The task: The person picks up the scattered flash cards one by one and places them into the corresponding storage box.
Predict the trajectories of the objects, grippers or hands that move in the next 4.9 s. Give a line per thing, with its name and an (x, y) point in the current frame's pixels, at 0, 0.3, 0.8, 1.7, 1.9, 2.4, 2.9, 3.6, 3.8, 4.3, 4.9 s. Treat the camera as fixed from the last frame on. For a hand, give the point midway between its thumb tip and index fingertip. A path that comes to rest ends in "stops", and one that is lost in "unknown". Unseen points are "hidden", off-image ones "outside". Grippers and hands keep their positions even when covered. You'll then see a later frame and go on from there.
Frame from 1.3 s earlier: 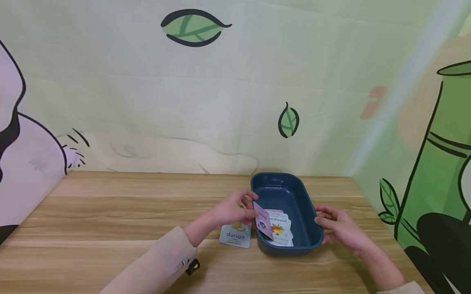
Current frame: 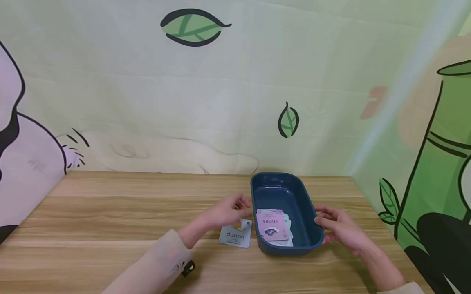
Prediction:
light blue durian flash card: (235, 232) (235, 232) (235, 232) (237, 232) (235, 233) (233, 233) (232, 232) (231, 224) (231, 221) (232, 203) (243, 197)
left hand: (246, 205) (241, 211) (235, 224) (232, 225) (230, 225) (228, 220) (226, 217) (224, 210) (224, 207) (223, 193) (231, 190)

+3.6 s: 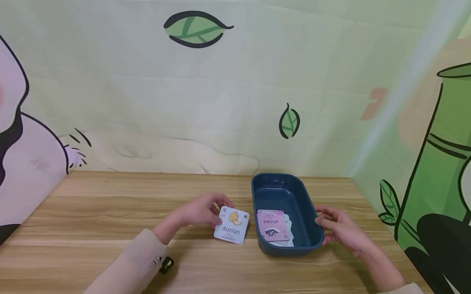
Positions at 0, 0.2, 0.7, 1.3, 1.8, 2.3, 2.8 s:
light blue durian flash card: (232, 225) (232, 221) (233, 203) (244, 197) (257, 203) (262, 214) (274, 219)
left hand: (225, 211) (225, 207) (224, 194) (232, 190) (246, 194) (254, 199) (256, 202)

